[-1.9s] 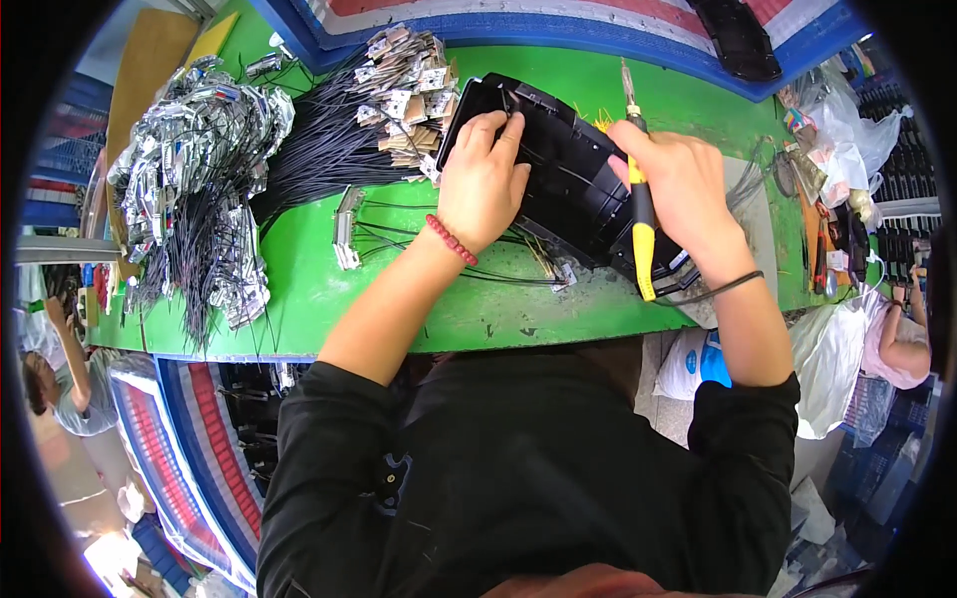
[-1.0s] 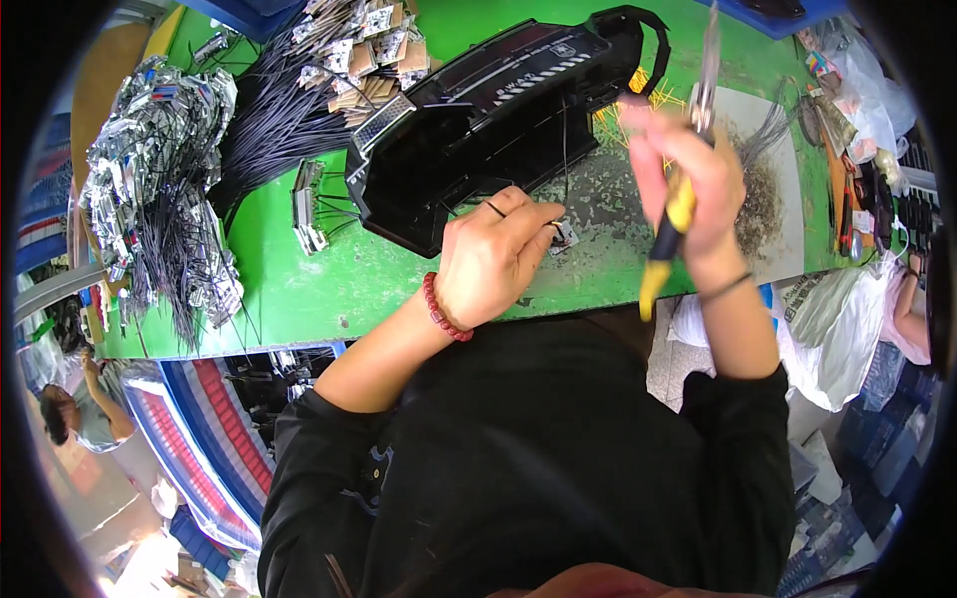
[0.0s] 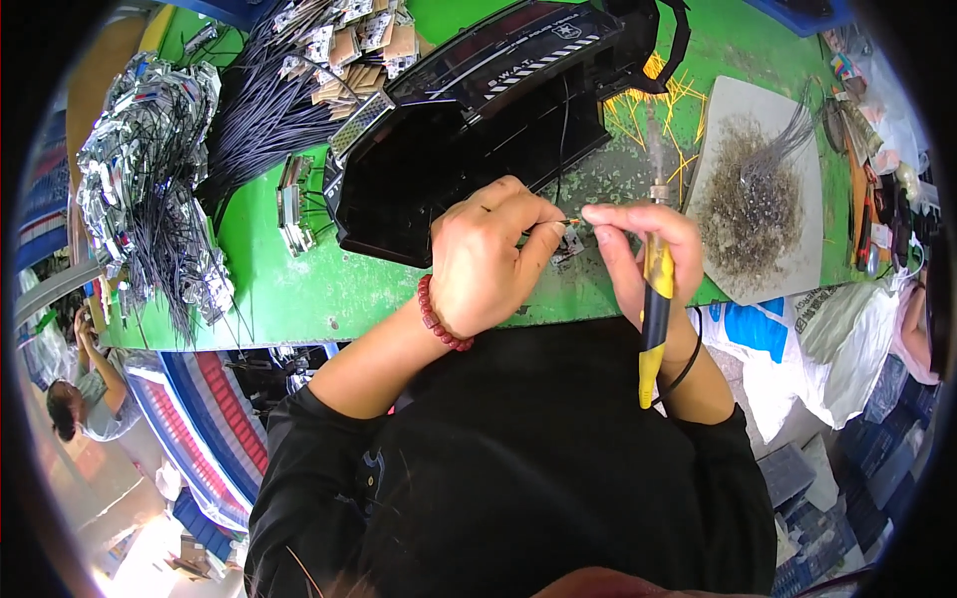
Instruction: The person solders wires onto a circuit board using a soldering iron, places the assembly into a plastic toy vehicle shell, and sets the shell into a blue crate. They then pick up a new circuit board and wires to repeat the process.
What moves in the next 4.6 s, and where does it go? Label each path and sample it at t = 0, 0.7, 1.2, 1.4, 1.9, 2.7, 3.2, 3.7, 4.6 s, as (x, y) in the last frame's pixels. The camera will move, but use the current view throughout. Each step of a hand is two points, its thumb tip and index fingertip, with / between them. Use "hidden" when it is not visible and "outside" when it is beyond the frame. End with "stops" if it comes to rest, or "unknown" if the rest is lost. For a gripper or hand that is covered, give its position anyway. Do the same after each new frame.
yellow and black soldering iron: (658, 272) (649, 278) (649, 278) (649, 273) (643, 276) (649, 274) (651, 272) (648, 273) (627, 256)
right hand: (598, 229)/(625, 211) (593, 238)/(611, 217) (589, 242)/(611, 217) (590, 239)/(612, 212) (581, 247)/(597, 217) (588, 255)/(616, 212) (589, 252)/(614, 206) (586, 248)/(606, 212) (573, 229)/(583, 197)

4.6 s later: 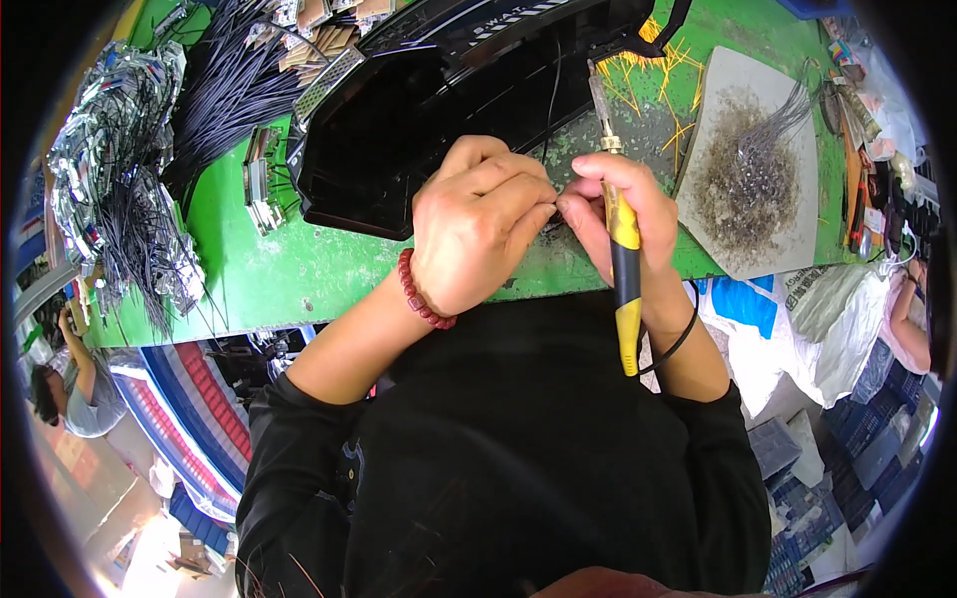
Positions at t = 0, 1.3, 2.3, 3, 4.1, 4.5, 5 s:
yellow and black soldering iron: (622, 227) (600, 244) (601, 239) (625, 244) (604, 237) (616, 227) (723, 255)
left hand: (541, 201)/(546, 189) (543, 206)/(543, 202) (533, 203)/(528, 206) (543, 209)/(535, 207) stops
right hand: (563, 197)/(575, 162) (572, 221)/(567, 188) (568, 219)/(569, 182) (585, 201)/(585, 179) (567, 221)/(571, 182) (565, 208)/(581, 171) (724, 255)/(708, 170)

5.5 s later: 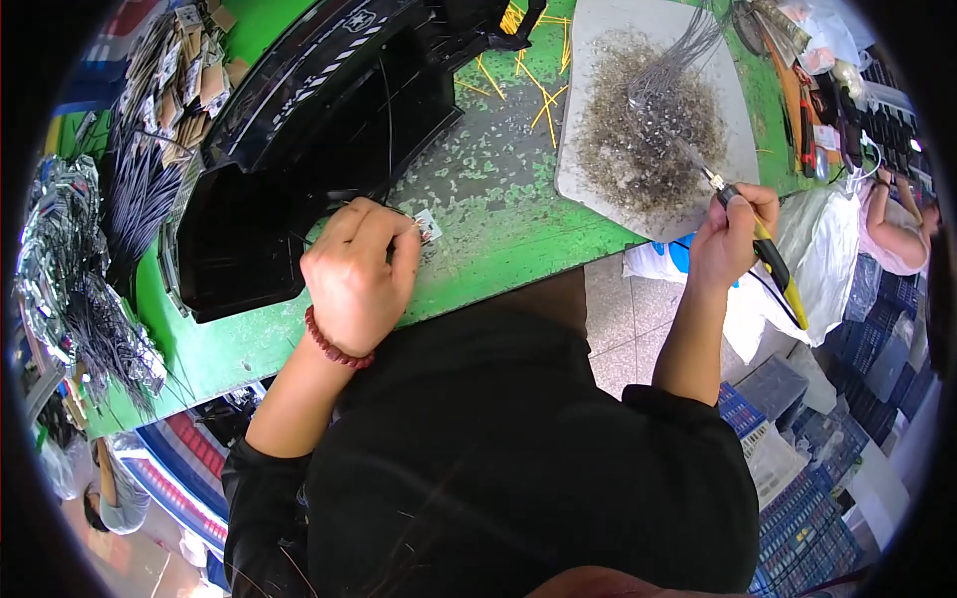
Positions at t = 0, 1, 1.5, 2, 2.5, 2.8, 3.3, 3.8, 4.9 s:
yellow and black soldering iron: (752, 232) (678, 236) (583, 253) (584, 252) (582, 255) (587, 252) (583, 252) (583, 250) (504, 258)
right hand: (731, 195)/(740, 193) (656, 214)/(663, 201) (534, 247)/(554, 223) (533, 248)/(551, 222) (530, 246)/(547, 225) (529, 243)/(548, 222) (527, 243)/(547, 223) (536, 241)/(557, 220) (486, 254)/(462, 250)

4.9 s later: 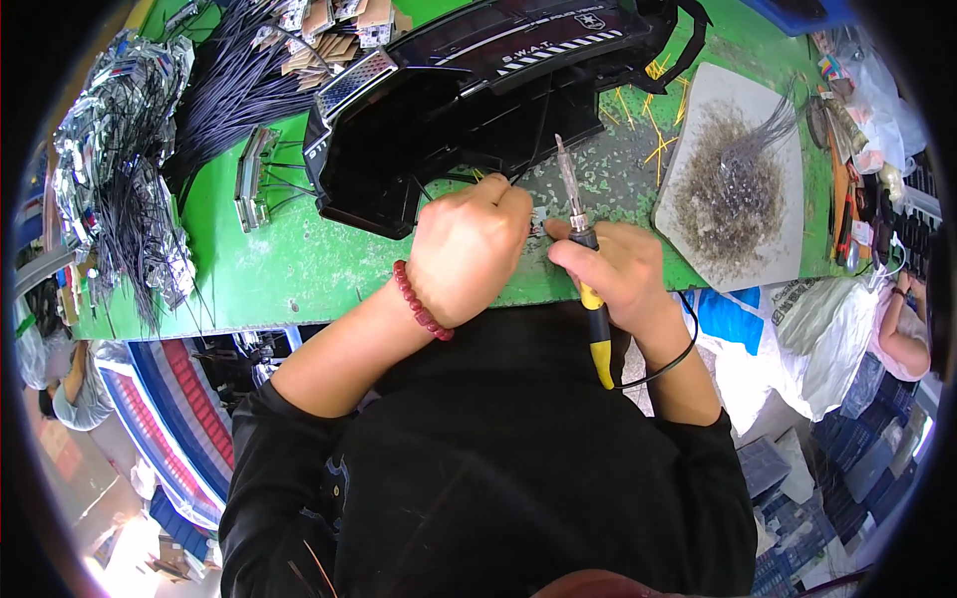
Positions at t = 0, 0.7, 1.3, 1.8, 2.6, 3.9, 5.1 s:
yellow and black soldering iron: (589, 269) (580, 266) (669, 286) (640, 293) (647, 297) (637, 256) (642, 274)
black plastic toy vehicle shell: (478, 102) (478, 102) (478, 102) (478, 102) (478, 102) (466, 89) (488, 119)
small circuit board with wires: (538, 223) (547, 219) (556, 215) stops
left hand: (513, 217)/(517, 214) (531, 227)/(522, 229) (516, 231)/(514, 232) (517, 226)/(518, 228) (518, 223)/(518, 227) (546, 220)/(540, 212) (581, 230)/(591, 180)
right hand: (570, 262)/(558, 251) (558, 261)/(540, 245) (651, 283)/(637, 218) (606, 276)/(622, 261) (616, 278)/(631, 265) (598, 206)/(613, 201) (564, 241)/(623, 213)

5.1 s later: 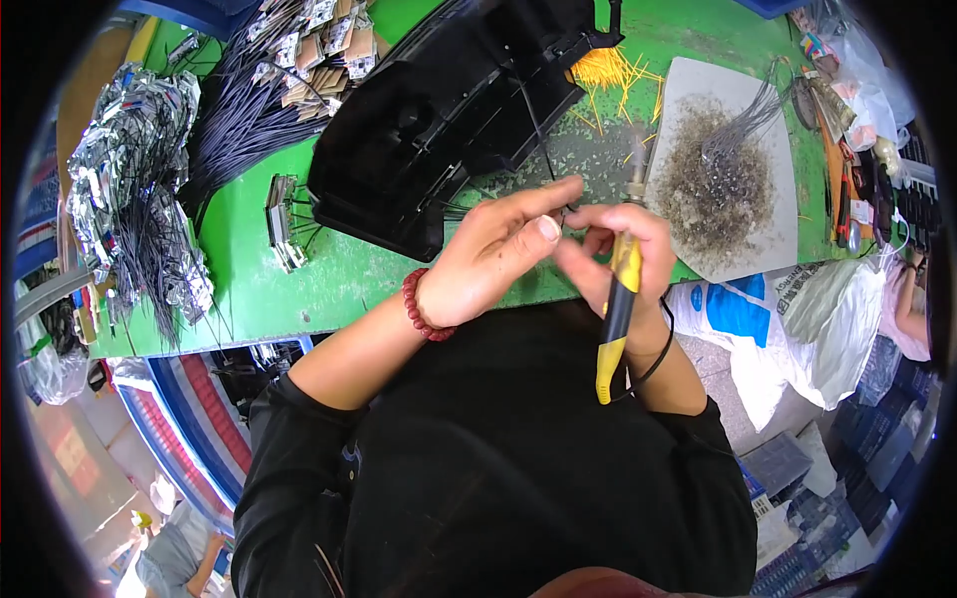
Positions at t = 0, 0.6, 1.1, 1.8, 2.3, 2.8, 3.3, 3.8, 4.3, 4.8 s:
yellow and black soldering iron: (625, 269) (691, 254) (627, 242) (644, 252) (643, 238) (645, 244) (627, 257) (681, 287) (665, 299) (665, 299)
left hand: (556, 230)/(570, 183) (559, 207)/(565, 197) (554, 209)/(547, 202) (549, 213)/(546, 209) (547, 217)/(542, 215) (548, 222)/(545, 218) (548, 230)/(543, 225) (541, 230)/(536, 228) stops
right hand: (549, 243)/(601, 212) (634, 217)/(673, 199) (579, 203)/(606, 179) (584, 218)/(617, 182) (582, 222)/(613, 180) (581, 229)/(610, 187) (580, 225)/(599, 199) (673, 272)/(658, 239) (628, 284)/(645, 268) (628, 286)/(648, 269)

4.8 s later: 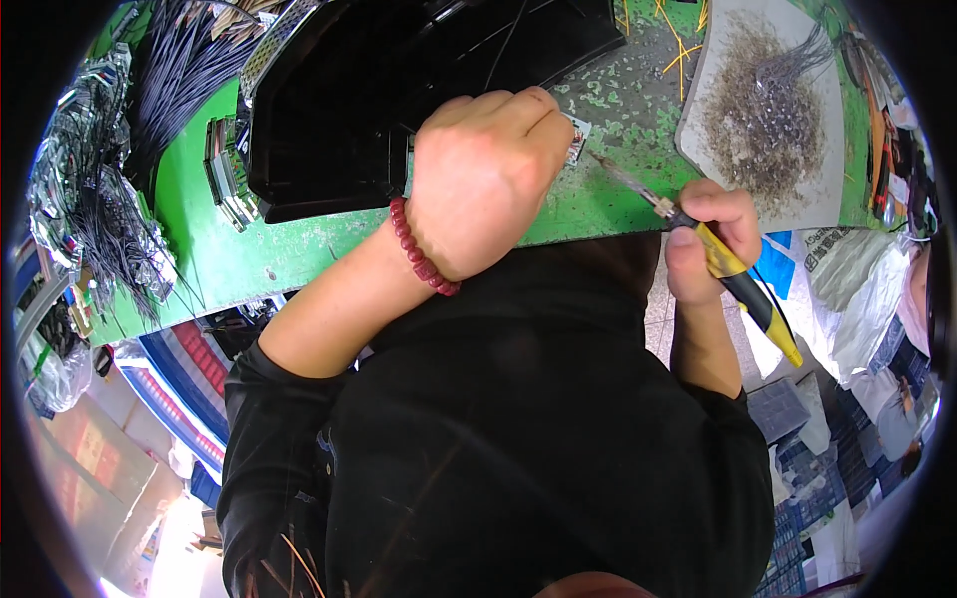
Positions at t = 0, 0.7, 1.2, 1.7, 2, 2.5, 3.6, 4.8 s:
yellow and black soldering iron: (709, 250) (738, 225) (722, 230) (728, 229) (725, 228) (719, 225) (718, 223) (796, 194)
black plastic toy vehicle shell: (419, 51) (419, 51) (419, 51) (419, 51) (419, 51) (419, 51) (419, 51) outside
small circuit board with wires: (576, 139) (576, 139) (576, 139) (576, 139) (576, 139) (576, 139) (602, 117) hidden
left hand: (547, 148)/(546, 142) (552, 144)/(548, 143) (549, 146)/(545, 145) (550, 147)/(546, 146) (551, 145)/(546, 144) (554, 144)/(548, 145) (505, 157)/(530, 62) (578, 53)/outside
right hand: (664, 228)/(689, 208) (734, 202)/(704, 170) (679, 200)/(699, 193) (705, 203)/(715, 194) (700, 201)/(711, 194) (682, 195)/(697, 191) (586, 132)/(680, 139) (767, 106)/(775, 70)

